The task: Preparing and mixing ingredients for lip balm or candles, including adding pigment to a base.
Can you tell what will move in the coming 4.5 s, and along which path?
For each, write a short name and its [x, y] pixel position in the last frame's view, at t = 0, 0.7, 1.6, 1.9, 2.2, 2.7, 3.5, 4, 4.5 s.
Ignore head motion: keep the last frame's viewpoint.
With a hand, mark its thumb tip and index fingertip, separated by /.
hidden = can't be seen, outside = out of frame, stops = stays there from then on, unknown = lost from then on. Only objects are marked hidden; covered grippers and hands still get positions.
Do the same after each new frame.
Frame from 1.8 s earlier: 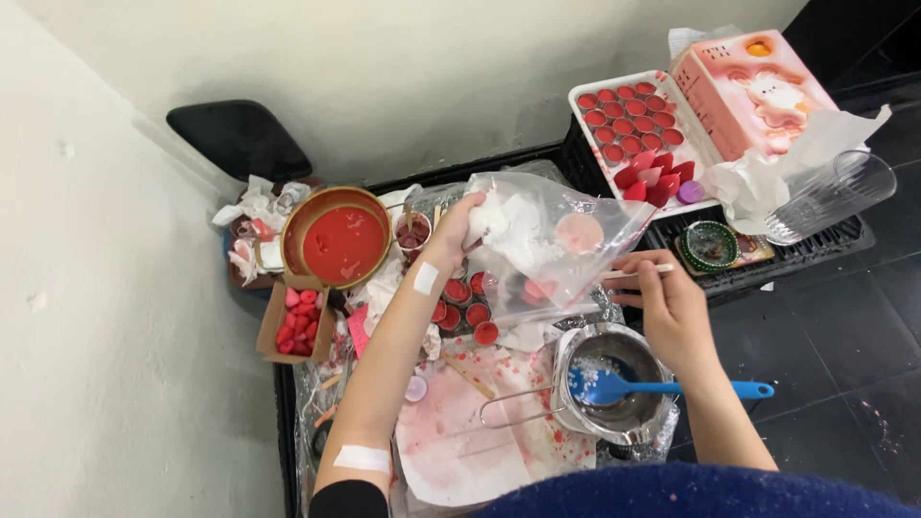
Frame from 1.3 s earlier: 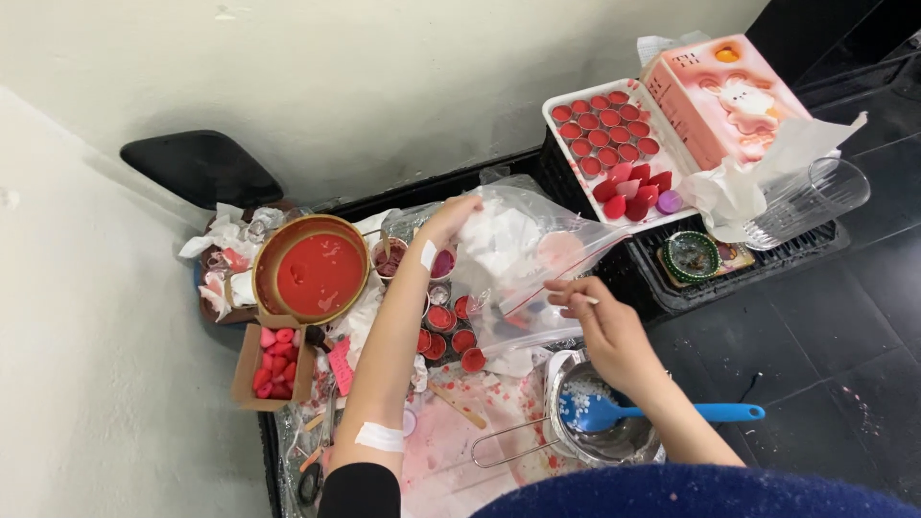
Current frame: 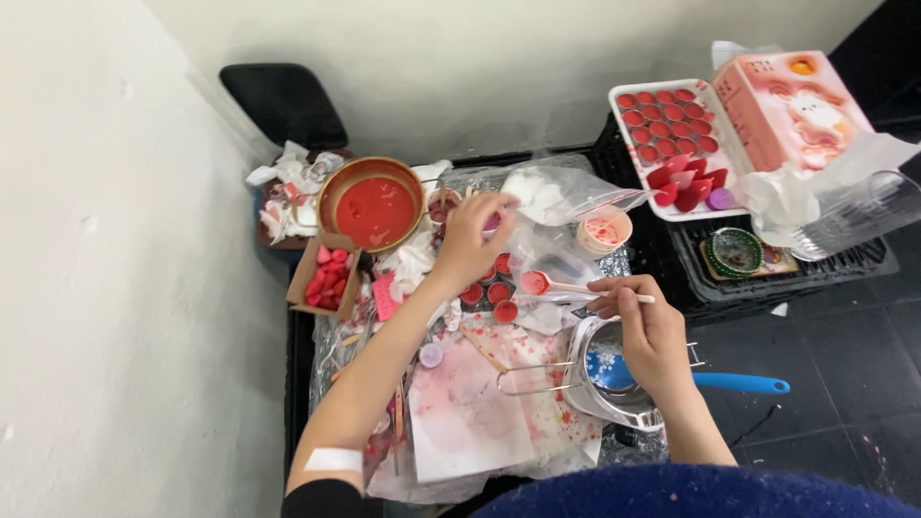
long white spoon with red-stained bowl: [578, 291] [508, 347] [364, 373] [370, 380] stops
blue silicone spatula: [696, 380] [696, 380] [696, 380] [674, 358] [700, 384] [683, 385] [697, 369] [690, 365] [701, 400]
left hand: [510, 219]/[511, 204] [482, 353]/[480, 341] [374, 368]/[356, 380] [483, 425]/[458, 400] [566, 429]/[550, 383] [565, 421]/[554, 377] stops
right hand: [626, 287]/[606, 291] [521, 344]/[509, 341] [746, 380]/[791, 390] [723, 350]/[713, 336] [729, 377]/[733, 366] [711, 376]/[699, 382] [693, 363]/[705, 351] [684, 362]/[679, 351] [702, 380]/[701, 380]

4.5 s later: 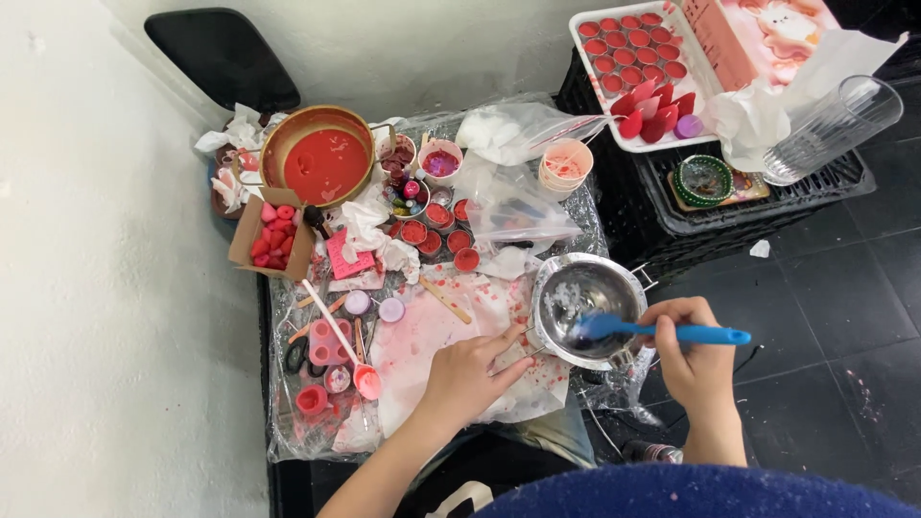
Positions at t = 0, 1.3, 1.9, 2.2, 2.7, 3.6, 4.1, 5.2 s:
blue silicone spatula: [659, 331] [652, 298] [664, 294] [666, 315] [662, 302] [669, 308] stops
small pink pigment bottle: [412, 190] [412, 190] [412, 190] [412, 190] [412, 190] [497, 264] [553, 314] [544, 340]
small black bottle cap: hidden hidden hidden hidden hidden hidden [578, 311] [558, 337]
left hand: [529, 364]/[522, 326] [529, 365]/[524, 319] [529, 360]/[525, 316] [528, 347]/[524, 306] [529, 348]/[509, 299] [412, 192]/[411, 191] [541, 327]/[536, 301] [532, 335]/[549, 334]
right hand: [664, 315]/[663, 315] [647, 301]/[652, 286] [655, 294]/[656, 283] [664, 303]/[669, 303] [683, 293]/[706, 279] [640, 305]/[632, 290] [593, 308]/[585, 301] [567, 352]/[564, 337]

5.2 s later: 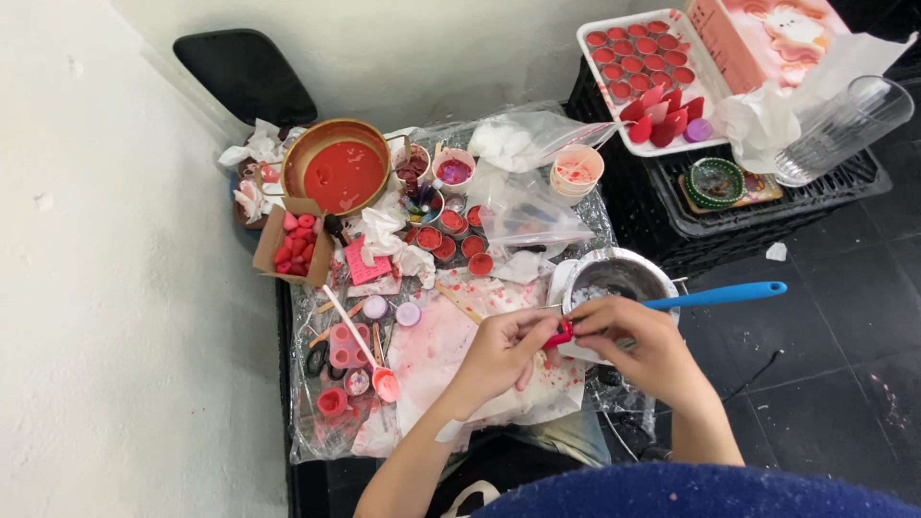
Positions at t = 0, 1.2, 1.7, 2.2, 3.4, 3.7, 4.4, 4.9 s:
small pink pigment bottle: [558, 334] [363, 355] [331, 374] [329, 378] [333, 374] [319, 346] [514, 274] [599, 259]
small black bottle cap: [574, 327] hidden hidden hidden [453, 350] stops
thin metal tool with pink tip: hidden hidden hidden hidden hidden hidden [627, 328] [685, 319]
left hand: [549, 326]/[564, 326] [362, 372]/[354, 347] [329, 392]/[321, 371] [327, 391]/[320, 373] [331, 389]/[323, 367] [317, 359]/[297, 334] [505, 283]/[503, 254] [588, 268]/[593, 252]
right hand: [583, 341]/[580, 326] [428, 374]/[418, 359] [386, 376]/[371, 365] [397, 367]/[375, 357] [373, 427]/[361, 425] [372, 384]/[360, 380] [641, 327]/[627, 301] [660, 313]/[646, 289]

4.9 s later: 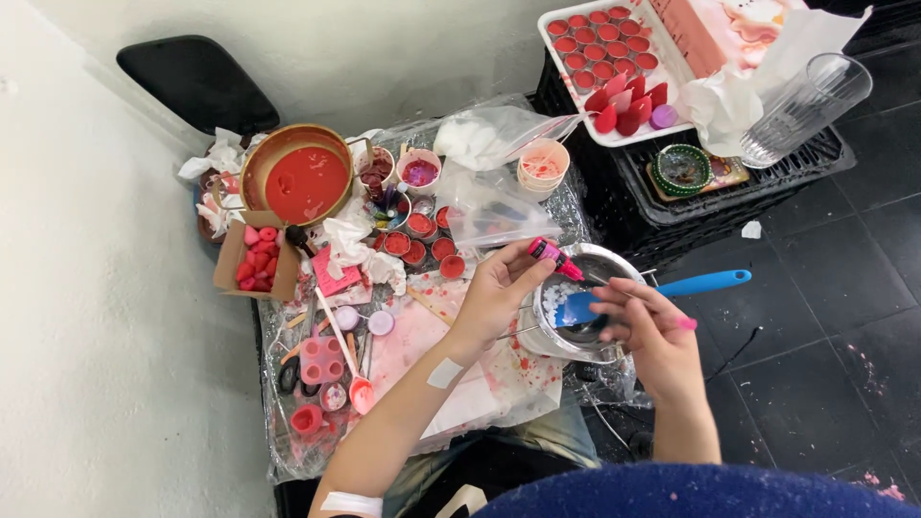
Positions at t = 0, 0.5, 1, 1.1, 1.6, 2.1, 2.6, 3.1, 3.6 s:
small pink pigment bottle: [555, 259] [565, 259] [568, 258] [568, 258] [569, 260] [569, 262] [570, 262] [569, 260] [521, 260]
left hand: [547, 267]/[553, 250] [567, 267]/[561, 251] [571, 268]/[560, 254] [574, 269]/[561, 255] [574, 269]/[562, 257] [574, 271]/[563, 257] [576, 273]/[563, 257] [574, 271]/[561, 258] [514, 266]/[512, 254]
right hand: [624, 307]/[610, 283] [631, 293]/[631, 288] [639, 296]/[629, 291] [640, 294]/[628, 290] [638, 295]/[628, 292] [636, 296]/[627, 293] [636, 298]/[627, 293] [638, 299]/[630, 294] [666, 301]/[641, 294]

